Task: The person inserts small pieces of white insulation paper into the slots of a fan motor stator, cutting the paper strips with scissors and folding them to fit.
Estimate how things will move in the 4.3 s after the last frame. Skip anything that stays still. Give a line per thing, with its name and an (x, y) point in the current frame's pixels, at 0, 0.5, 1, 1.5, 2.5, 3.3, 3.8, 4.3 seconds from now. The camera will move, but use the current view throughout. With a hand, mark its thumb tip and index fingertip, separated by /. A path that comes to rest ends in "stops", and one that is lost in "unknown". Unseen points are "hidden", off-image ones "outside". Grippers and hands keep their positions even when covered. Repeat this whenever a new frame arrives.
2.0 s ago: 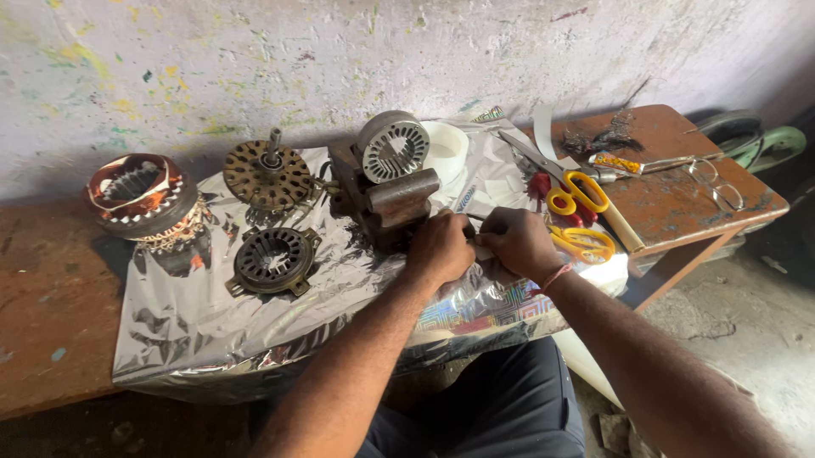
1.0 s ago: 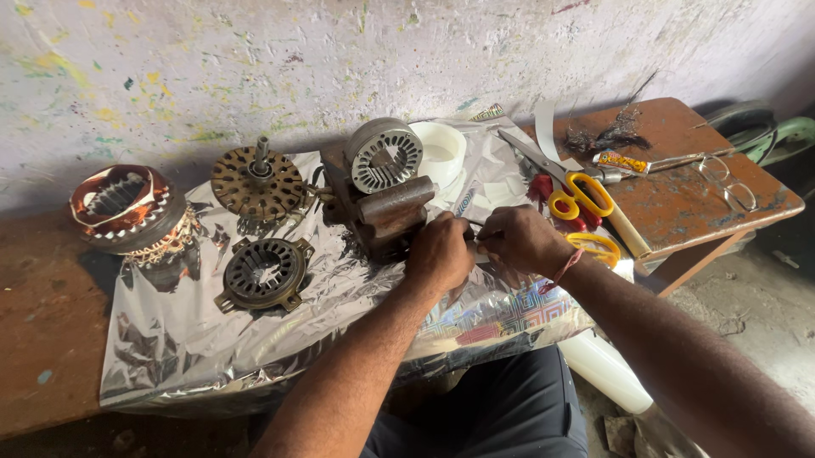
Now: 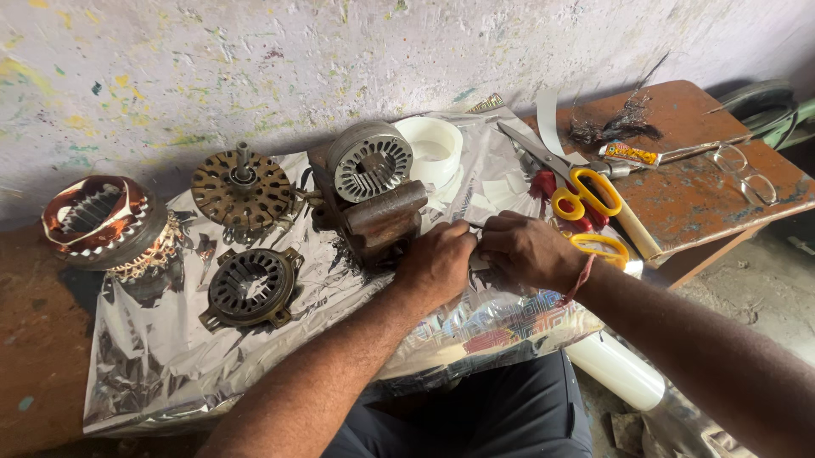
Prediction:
smaller yellow-handled scissors: (558, 242) (556, 243) (568, 244) (571, 244) (569, 259) (561, 266) stops
left hand: (463, 252)/(464, 253) (480, 275)/(467, 255) (499, 274)/(465, 259) (495, 282)/(464, 262) (498, 279)/(464, 264) (489, 289)/(466, 251) (462, 275)/(480, 217) (464, 279)/(469, 222)
right hand: (484, 263)/(484, 252) (512, 233)/(514, 226) (517, 235)/(506, 220) (502, 253)/(495, 245) (496, 245)/(507, 246) (495, 270)/(486, 253) (493, 266)/(483, 251) (491, 274)/(488, 262)

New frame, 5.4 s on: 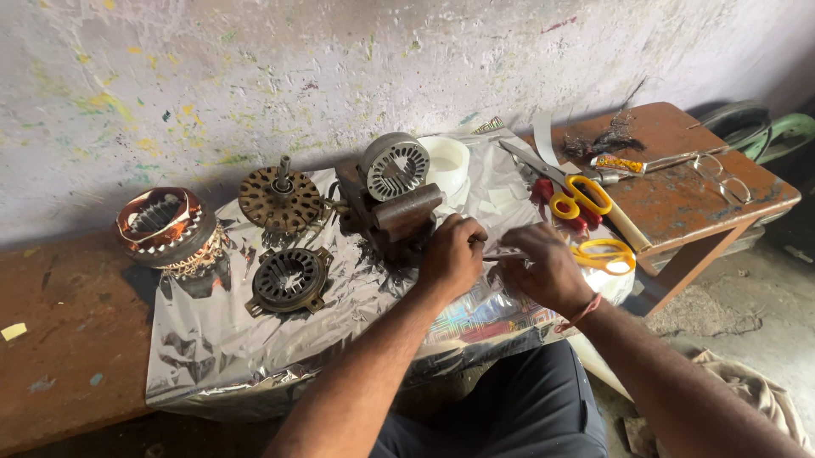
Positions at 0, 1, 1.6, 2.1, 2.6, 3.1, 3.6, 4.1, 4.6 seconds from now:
smaller yellow-handled scissors: (563, 256) (563, 256) (563, 256) (563, 256) (563, 256) (568, 241) (556, 237) stops
small piece of white insulation paper: hidden (380, 183) (381, 185) (417, 235) (450, 281) (446, 281) (470, 249) (472, 261) (471, 261)
left hand: (478, 244)/(478, 237) (392, 246)/(383, 245) (392, 247)/(384, 248) (395, 246)/(387, 248) (446, 289)/(451, 281) (440, 278)/(443, 271) (469, 255)/(466, 240) (458, 259)/(456, 250) (457, 263)/(461, 254)
right hand: (499, 264)/(496, 255) (392, 205)/(382, 186) (396, 205)/(388, 185) (392, 184)/(398, 189) (460, 282)/(459, 278) (516, 243)/(511, 243) (484, 256)/(479, 243) (477, 261)/(474, 251) (479, 258)/(478, 252)

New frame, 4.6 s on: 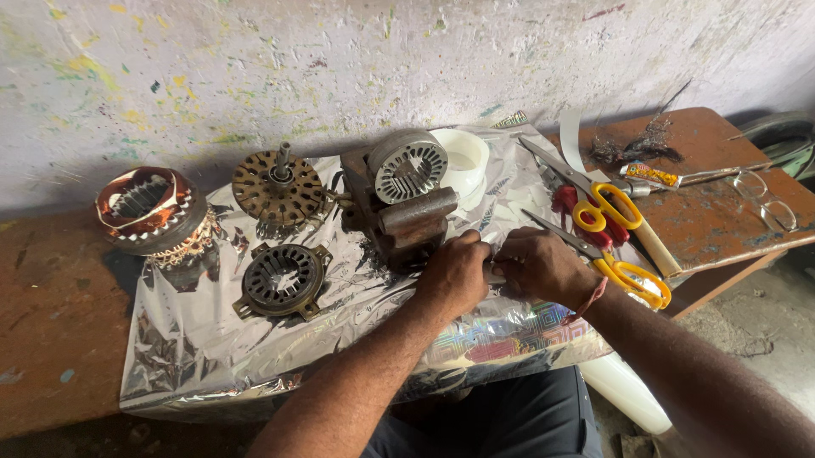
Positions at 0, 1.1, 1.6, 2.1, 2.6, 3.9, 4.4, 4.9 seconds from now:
smaller yellow-handled scissors: (593, 253) (602, 255) (595, 258) (600, 281) (594, 280) (589, 271) (599, 279) (621, 278)
left hand: (476, 271)/(482, 262) (486, 286)/(483, 272) (508, 284)/(486, 276) (504, 292)/(487, 276) (499, 292)/(486, 279) (477, 277)/(499, 223) (483, 280)/(497, 224) (491, 257)/(494, 239)
right hand: (502, 269)/(501, 262) (564, 239)/(565, 235) (565, 237)/(560, 220) (523, 256)/(529, 254) (509, 262)/(521, 263) (513, 270)/(504, 259) (518, 280)/(512, 269) (549, 244)/(536, 233)

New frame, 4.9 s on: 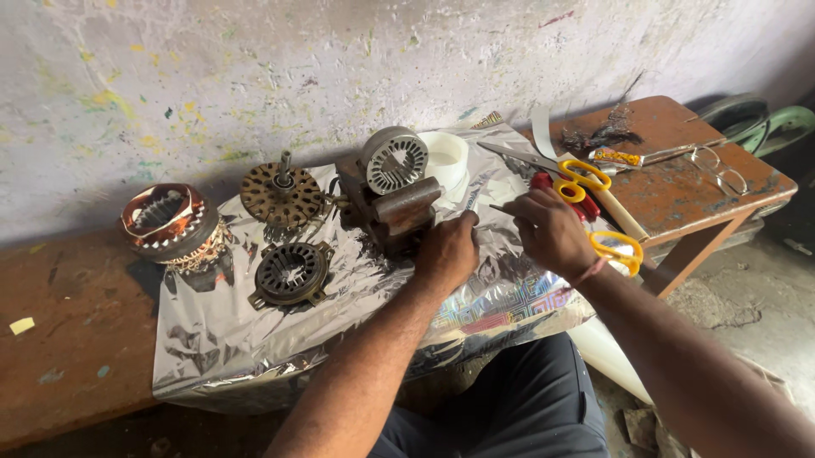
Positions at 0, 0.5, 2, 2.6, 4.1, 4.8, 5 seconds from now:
large yellow-handled scissors: (558, 167) (553, 165) (473, 189) (475, 197) (538, 155) (525, 177) (521, 183)
smaller yellow-handled scissors: (573, 237) (537, 225) stops
small piece of white insulation paper: hidden (476, 223) (446, 102) (445, 114) (435, 148) (424, 173) (431, 192)
left hand: (470, 239)/(472, 223) (471, 232)/(469, 216) (453, 113)/(452, 119) (451, 125)/(451, 132) (449, 162)/(444, 162) (423, 178)/(429, 165) (422, 189)/(421, 182)
right hand: (517, 220)/(504, 210) (544, 170)/(553, 160) (476, 246)/(469, 184) (489, 249)/(471, 200) (531, 178)/(543, 151) (480, 181)/(481, 159) (431, 209)/(426, 175)

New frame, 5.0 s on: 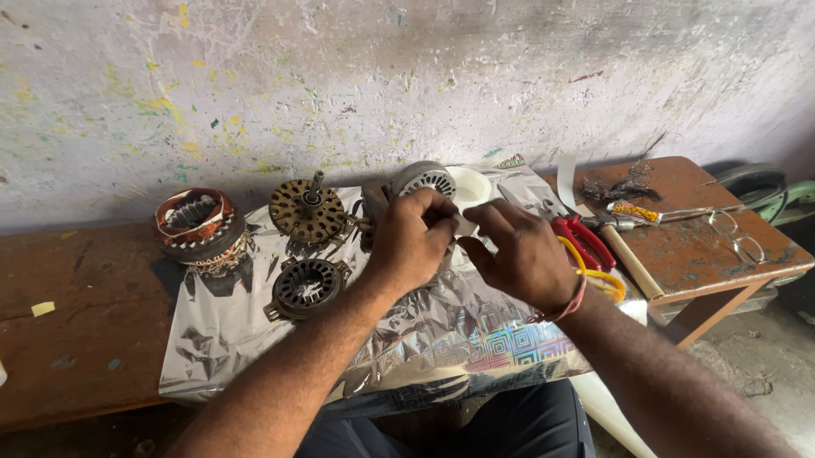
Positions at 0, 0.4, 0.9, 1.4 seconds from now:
left hand: (454, 222)/(454, 215) (434, 252)/(435, 252) (382, 182)/(384, 183) (420, 179)/(437, 181)
right hand: (462, 243)/(463, 210) (440, 268)/(438, 246) (446, 216)/(456, 210) (443, 206)/(451, 203)

